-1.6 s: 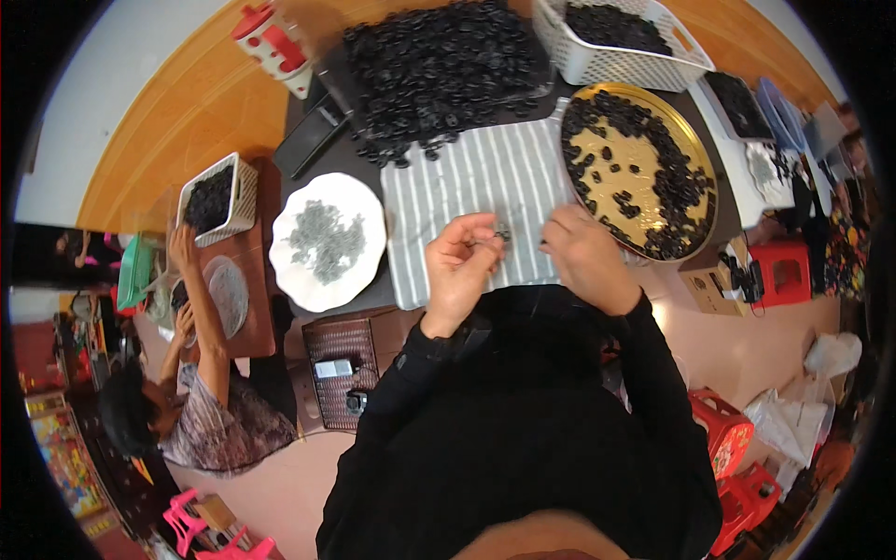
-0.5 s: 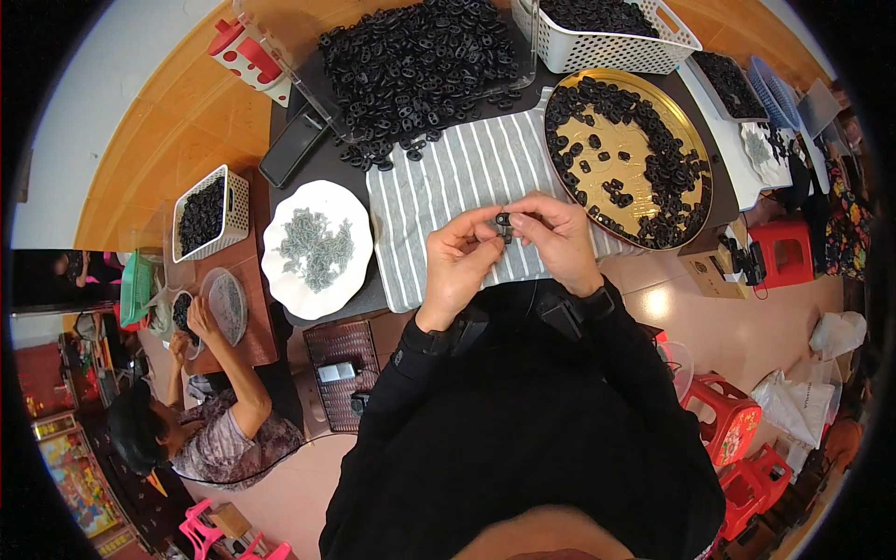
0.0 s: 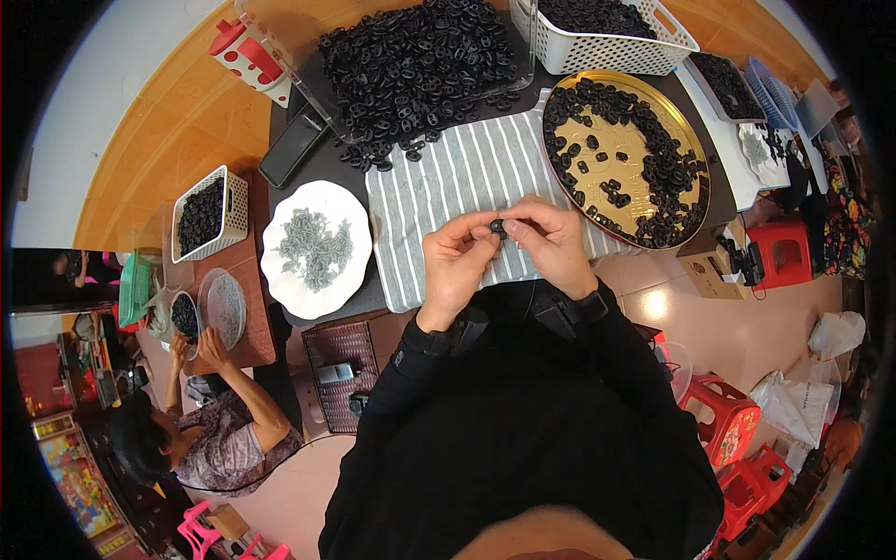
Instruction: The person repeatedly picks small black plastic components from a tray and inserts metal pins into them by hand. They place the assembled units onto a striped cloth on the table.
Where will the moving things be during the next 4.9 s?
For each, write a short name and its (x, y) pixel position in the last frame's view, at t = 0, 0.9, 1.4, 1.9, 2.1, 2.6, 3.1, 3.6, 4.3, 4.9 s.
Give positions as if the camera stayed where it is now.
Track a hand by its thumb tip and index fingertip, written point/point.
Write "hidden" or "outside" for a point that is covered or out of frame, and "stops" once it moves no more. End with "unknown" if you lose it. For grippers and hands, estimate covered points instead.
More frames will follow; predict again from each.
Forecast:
small black plastic clip piece: (501, 234) (498, 235) (496, 237) (531, 217) hidden hidden hidden hidden hidden hidden
black oval plastic piece: (497, 225) (495, 231) (494, 234) (531, 217) hidden hidden hidden hidden hidden hidden
small black plastic clip piece: hidden hidden hidden hidden hidden hidden (556, 198) (439, 230) (451, 228) hidden
left hand: (495, 237)/(497, 214) (491, 242)/(495, 220) (488, 242)/(494, 224) (491, 236)/(492, 211) (490, 235)/(493, 212) (489, 235)/(493, 215) (494, 236)/(498, 215) (435, 228)/(437, 214) (461, 231)/(459, 213) (489, 222)/(485, 228)
right hand: (510, 226)/(503, 220) (507, 242)/(500, 221) (506, 242)/(500, 226) (543, 225)/(537, 220) (636, 26)/(624, 11) (594, 151)/(592, 135) (566, 202)/(564, 194) (527, 202)/(521, 193) (514, 219)/(503, 202) (501, 228)/(495, 203)

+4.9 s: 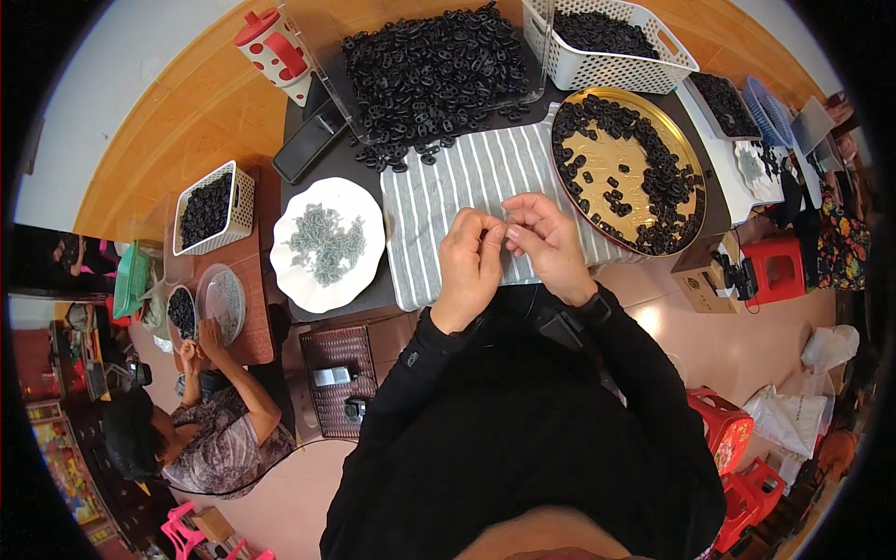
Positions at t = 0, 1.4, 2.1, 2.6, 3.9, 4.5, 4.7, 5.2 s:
left hand: (499, 224)/(495, 231) (493, 225)/(494, 231) (504, 233)/(507, 217) (489, 232)/(493, 227) (482, 223)/(491, 219) (485, 223)/(492, 221) (486, 225)/(492, 225) (489, 224)/(495, 217)
right hand: (510, 232)/(504, 208) (508, 226)/(511, 203) (520, 223)/(523, 206) (571, 196)/(571, 190) (516, 226)/(510, 218) (502, 225)/(499, 218) (504, 224)/(500, 219) (511, 220)/(509, 211)

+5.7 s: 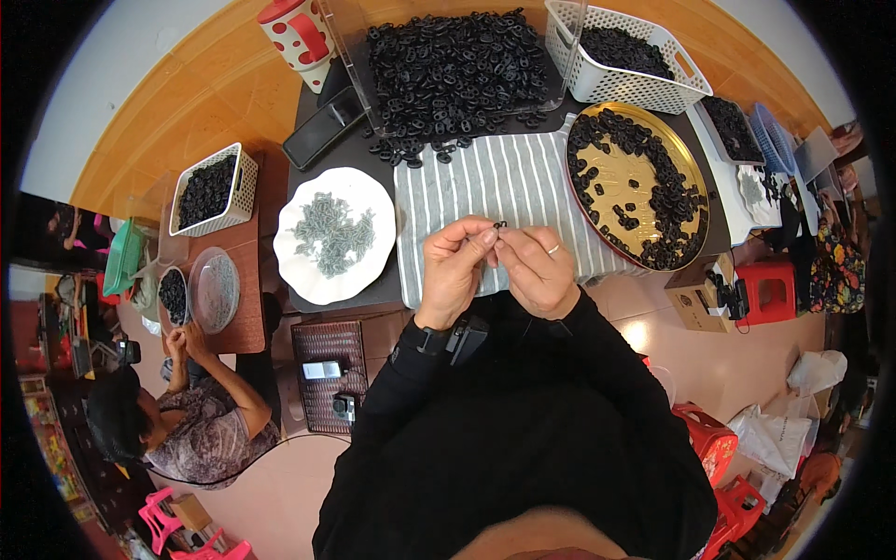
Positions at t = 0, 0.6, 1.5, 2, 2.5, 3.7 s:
small black plastic clip piece: (500, 224) (435, 229) (509, 239) (509, 243) (508, 244) (503, 238)
black oval plastic piece: hidden (468, 229) (512, 218) (508, 224) (506, 229) (500, 231)
left hand: (490, 235)/(496, 227) (423, 234)/(429, 231) (499, 240)/(500, 212) (501, 240)/(503, 214) (499, 241)/(504, 220) (493, 241)/(498, 221)
right hand: (505, 256)/(503, 242) (500, 235)/(494, 229) (523, 216)/(511, 211) (519, 221)/(508, 215) (515, 225)/(505, 221) (508, 244)/(505, 221)

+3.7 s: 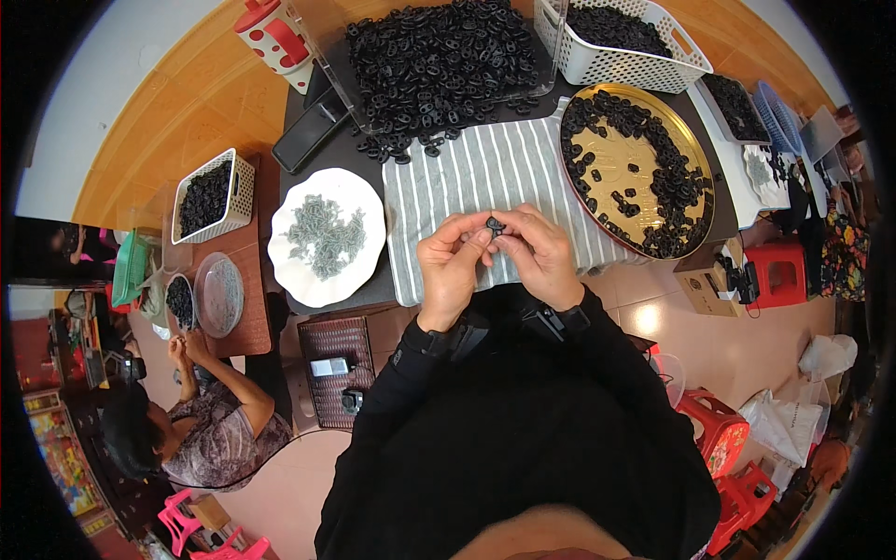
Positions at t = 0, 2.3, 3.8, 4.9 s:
right hand: (503, 237)/(497, 214) (512, 227)/(505, 217) (504, 241)/(499, 221) (645, 59)/(644, 53)

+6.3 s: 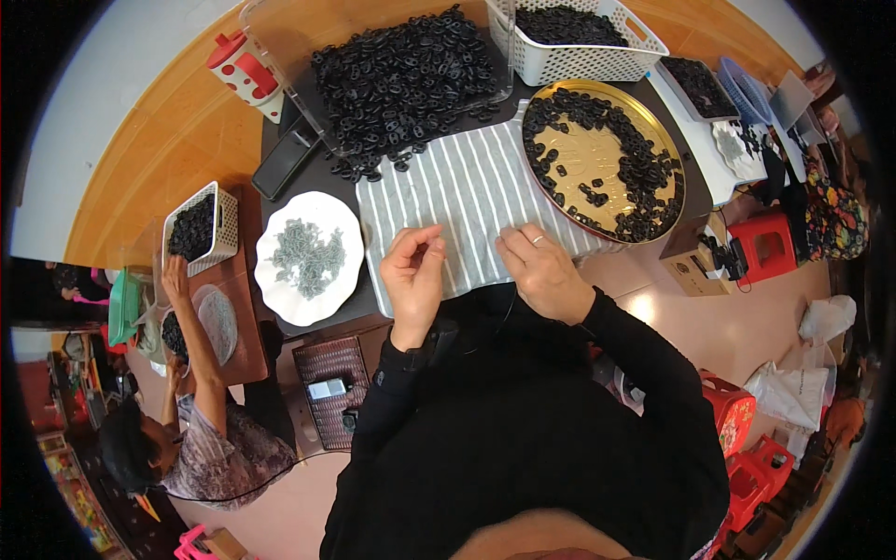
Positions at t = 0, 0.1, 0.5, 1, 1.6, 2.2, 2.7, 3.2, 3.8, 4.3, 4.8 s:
small black plastic clip piece: hidden hidden (507, 243) (507, 243) (508, 243) (510, 244) (503, 238) (496, 233) (493, 236) stops
left hand: (441, 244)/(443, 231) (445, 241)/(446, 229) (441, 243)/(442, 231) (457, 239)/(457, 229) (443, 244)/(442, 233) (505, 255)/(502, 239) (504, 248)/(509, 244) (487, 239)/(487, 215) (484, 236)/(482, 213) (481, 239)/(480, 220) (481, 235)/(481, 221)
right hand: (517, 266)/(509, 250) (523, 258)/(515, 243) (578, 198)/(573, 188) (551, 225)/(551, 215) (475, 245)/(471, 238) (525, 228)/(522, 224) (524, 229)/(520, 228) (507, 226)/(501, 220) (505, 228)/(498, 224) (499, 235)/(493, 232) (498, 230)/(494, 227)

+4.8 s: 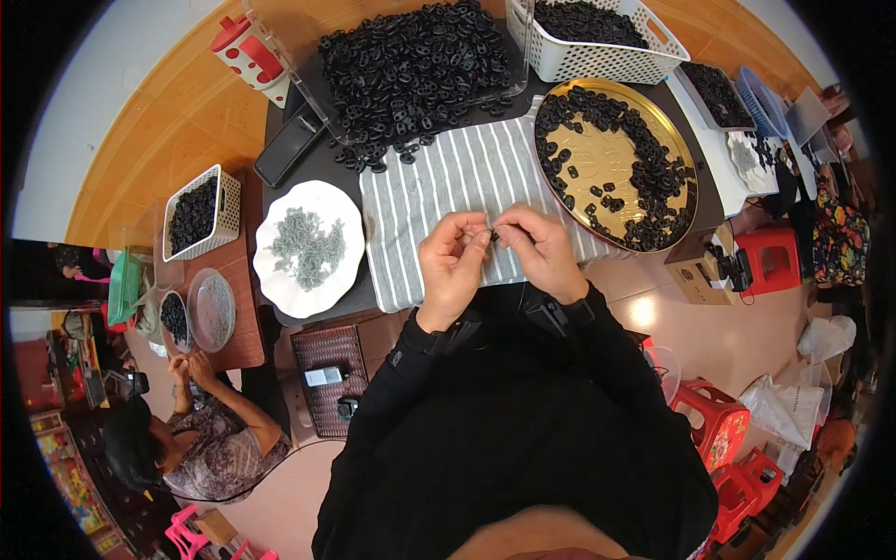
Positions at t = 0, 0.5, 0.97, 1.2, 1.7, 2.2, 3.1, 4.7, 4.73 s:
black oval plastic piece: hidden hidden hidden (613, 204) (585, 205) (528, 226) (511, 225) (506, 215) (504, 214)
right hand: (504, 230)/(500, 226) (499, 239)/(496, 213) (571, 218)/(572, 203) (627, 210)/(624, 195) (594, 209)/(592, 205) (574, 225)/(561, 212) (527, 229)/(519, 223) (515, 214)/(508, 210) (514, 214)/(507, 210)

